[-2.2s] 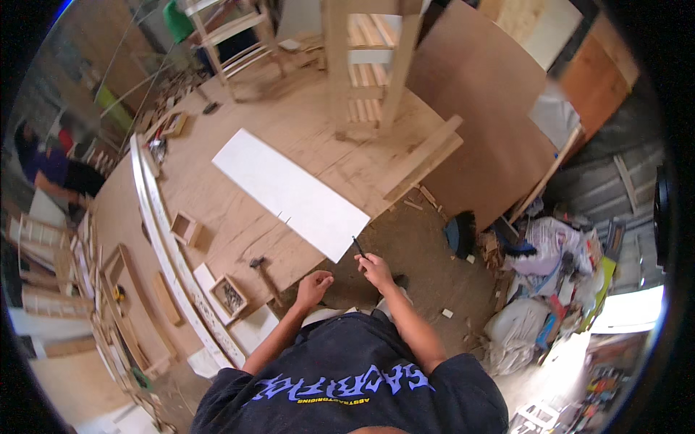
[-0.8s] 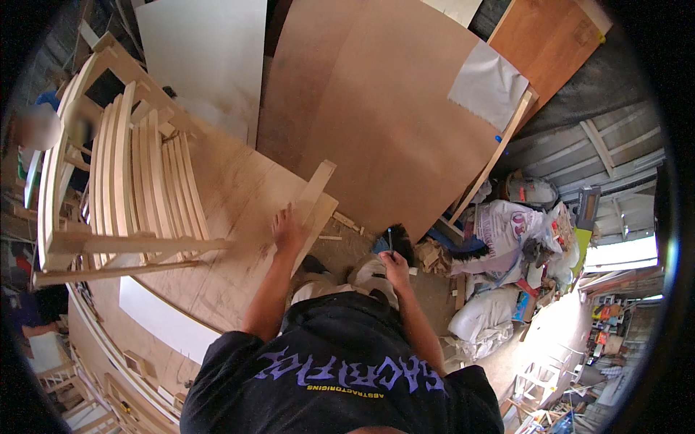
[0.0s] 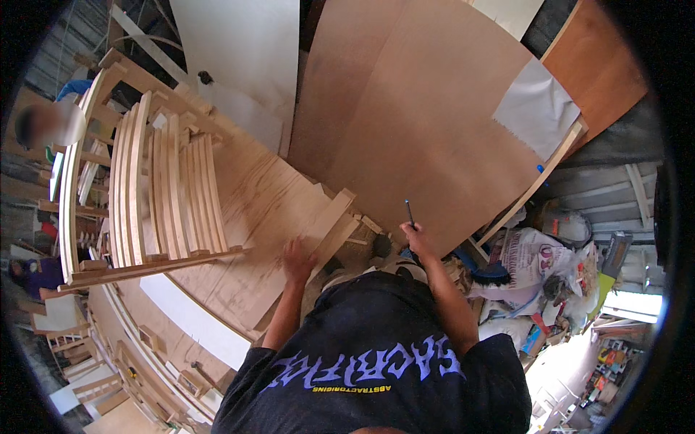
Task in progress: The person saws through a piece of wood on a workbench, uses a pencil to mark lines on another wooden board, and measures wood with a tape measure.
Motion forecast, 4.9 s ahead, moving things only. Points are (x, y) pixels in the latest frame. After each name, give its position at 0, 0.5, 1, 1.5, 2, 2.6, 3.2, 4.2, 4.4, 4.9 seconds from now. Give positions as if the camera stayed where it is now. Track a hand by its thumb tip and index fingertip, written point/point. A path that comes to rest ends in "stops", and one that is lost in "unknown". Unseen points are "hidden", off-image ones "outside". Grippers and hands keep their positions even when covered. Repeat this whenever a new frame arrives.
dark pencil with blue end: (410, 215) (411, 202) (407, 190) (383, 197) (371, 214) (374, 228) (403, 241) (348, 250) (351, 242) (318, 274)
long thin plywood strip: (302, 260) (302, 271) (302, 281) (299, 272) (296, 274) (296, 275) (298, 273) (294, 275) (285, 281) (287, 281)
left hand: (314, 255)/(299, 237) (315, 248)/(301, 234) (318, 207)/(305, 198) (322, 211)/(308, 198) (322, 212)/(308, 196) (324, 213)/(308, 196) (325, 210)/(309, 195) (247, 333)/(244, 328) (246, 328)/(243, 324) (249, 324)/(246, 323)
right hand: (403, 224)/(403, 230) (405, 211)/(405, 217) (401, 203)/(393, 208) (367, 203)/(367, 212) (355, 208)/(350, 205) (362, 222)/(356, 217) (399, 244)/(400, 243) (353, 256)/(362, 254) (356, 251)/(365, 251) (321, 283)/(330, 279)

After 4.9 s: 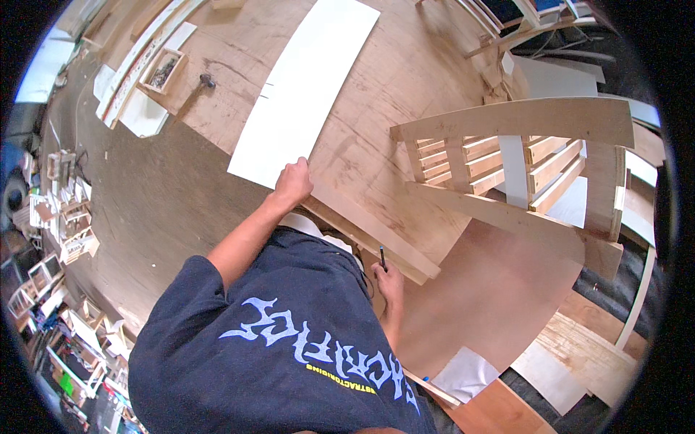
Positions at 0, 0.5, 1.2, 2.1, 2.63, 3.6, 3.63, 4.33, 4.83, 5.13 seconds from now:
dark pencil with blue end: (383, 260) (352, 202) (318, 198) (314, 199) (319, 195) (321, 185) (322, 186) (347, 201) stops
left hand: (305, 177)/(303, 168) (303, 183)/(302, 176) (307, 200)/(304, 187) (300, 197)/(299, 186) (300, 190)/(301, 184) (304, 180)/(303, 167) (304, 179)/(303, 167) (314, 183)/(323, 170) stops
right hand: (377, 267)/(378, 271) (346, 215)/(355, 199) (319, 209)/(329, 187) (318, 206)/(328, 186) (319, 202)/(329, 183) (318, 199)/(330, 178) (317, 199)/(331, 177) (345, 214)/(356, 193) stops

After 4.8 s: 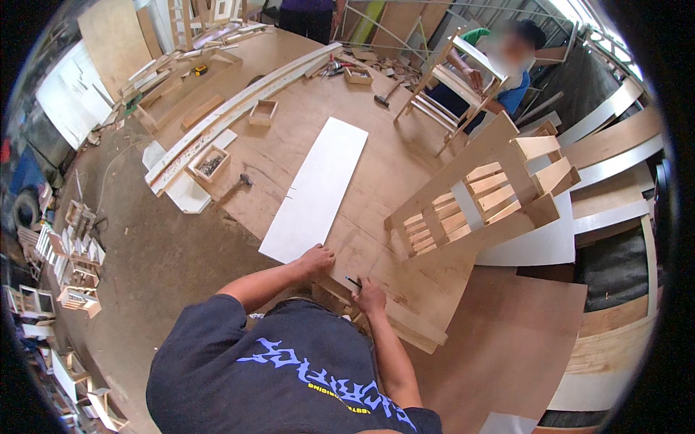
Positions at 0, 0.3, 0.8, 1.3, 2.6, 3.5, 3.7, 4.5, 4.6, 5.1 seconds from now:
dark pencil with blue end: (354, 282) (353, 282) (388, 313) (405, 350) (443, 351) (418, 379) (439, 371) (432, 366) (430, 375) (440, 351)
long thin plywood strip: (382, 304) (382, 303) (384, 306) (396, 314) (399, 315) (406, 317) (402, 316) stops
left hand: (322, 270)/(328, 261) (325, 270)/(330, 262) (337, 289)/(350, 267) (372, 318)/(392, 302) (428, 317)/(434, 305) stops
right hand: (354, 294)/(360, 277) (354, 295)/(360, 278) (378, 319)/(394, 311) (402, 348)/(408, 347) (446, 348)/(446, 341) (420, 372)/(422, 364) (441, 363)/(443, 357) (434, 360)/(432, 358) (432, 366)/(431, 363) (441, 346)/(441, 343)

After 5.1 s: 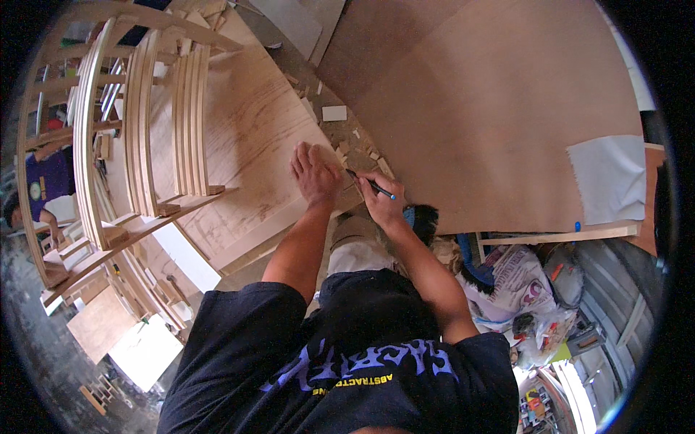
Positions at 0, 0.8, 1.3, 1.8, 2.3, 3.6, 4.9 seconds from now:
dark pencil with blue end: (372, 184) (383, 196) (376, 186) (384, 203) (382, 207) (283, 251) (209, 332)
long thin plywood strip: (282, 219) (282, 220) (282, 218) (283, 220) (273, 226) (267, 261) (212, 340)
left hand: (328, 166)/(314, 146) (330, 167)/(315, 147) (329, 165)/(315, 146) (330, 167)/(315, 148) (317, 181)/(303, 168) (270, 289)/(266, 284) (215, 357)/(215, 352)
right hand: (365, 179)/(363, 175) (373, 189)/(371, 186) (368, 182)/(367, 178) (374, 198)/(372, 194) (361, 197)/(360, 199) (289, 260)/(270, 247) (215, 335)/(207, 332)

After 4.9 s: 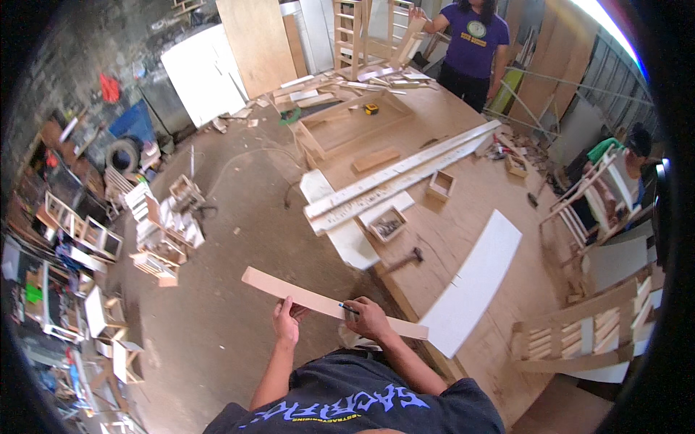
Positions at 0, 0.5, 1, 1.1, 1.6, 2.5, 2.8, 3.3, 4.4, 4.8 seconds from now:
dark pencil with blue end: (350, 309) (296, 231) (274, 182) (277, 178) (318, 136) (328, 135) (319, 136) (322, 138) (326, 132) (326, 132)
long thin plywood strip: (331, 307) (290, 237) (270, 190) (273, 185) (316, 145) (336, 141) (336, 131) (340, 117) (335, 111) (335, 111)
left hand: (288, 296)/(293, 295) (257, 246)/(264, 246) (238, 188)/(244, 192) (242, 183)/(247, 187) (270, 150)/(274, 153) (299, 137)/(308, 128) (300, 131)/(307, 125) (305, 121)/(312, 112) (303, 140)/(306, 142) (294, 146)/(298, 147)
right hand: (348, 321)/(346, 303) (302, 244)/(297, 229) (277, 193)/(277, 181) (281, 189)/(281, 177) (319, 146)/(322, 139) (322, 147)/(333, 142) (317, 143)/(328, 141) (321, 143)/(330, 146) (320, 149)/(324, 149) (303, 162)/(308, 163)

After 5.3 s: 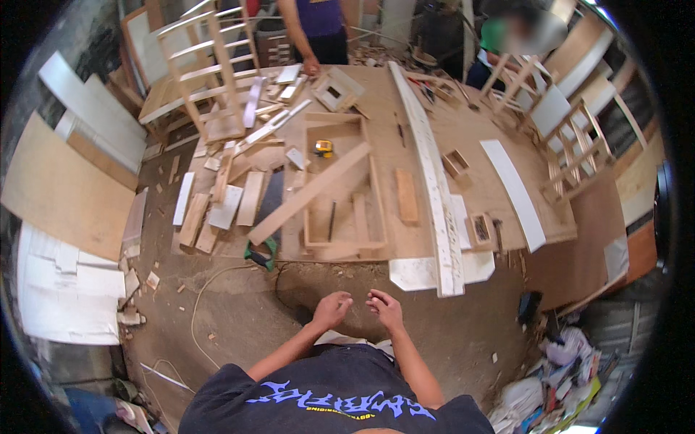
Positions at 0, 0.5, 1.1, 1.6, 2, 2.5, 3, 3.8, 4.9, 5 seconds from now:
handsaw with green handle: (268, 217) (268, 217) (268, 217) (268, 217) (268, 217) (268, 217) (268, 217) (266, 215) (345, 405) (352, 409)
left hand: (350, 301)/(348, 296) (440, 325)/(439, 321) (496, 283)/(495, 284) (481, 285)/(478, 283) (466, 335)/(462, 332) (399, 363)/(395, 358) (347, 357)/(338, 352) (234, 306)/(237, 303) (309, 365)/(309, 357) (315, 370)/(314, 363)
right hand: (374, 299)/(372, 291) (461, 332)/(459, 325) (510, 307)/(506, 303) (508, 283)/(502, 281) (483, 302)/(475, 298) (420, 343)/(409, 335) (353, 317)/(348, 310) (261, 261)/(262, 251) (340, 407)/(342, 407) (345, 410)/(347, 410)

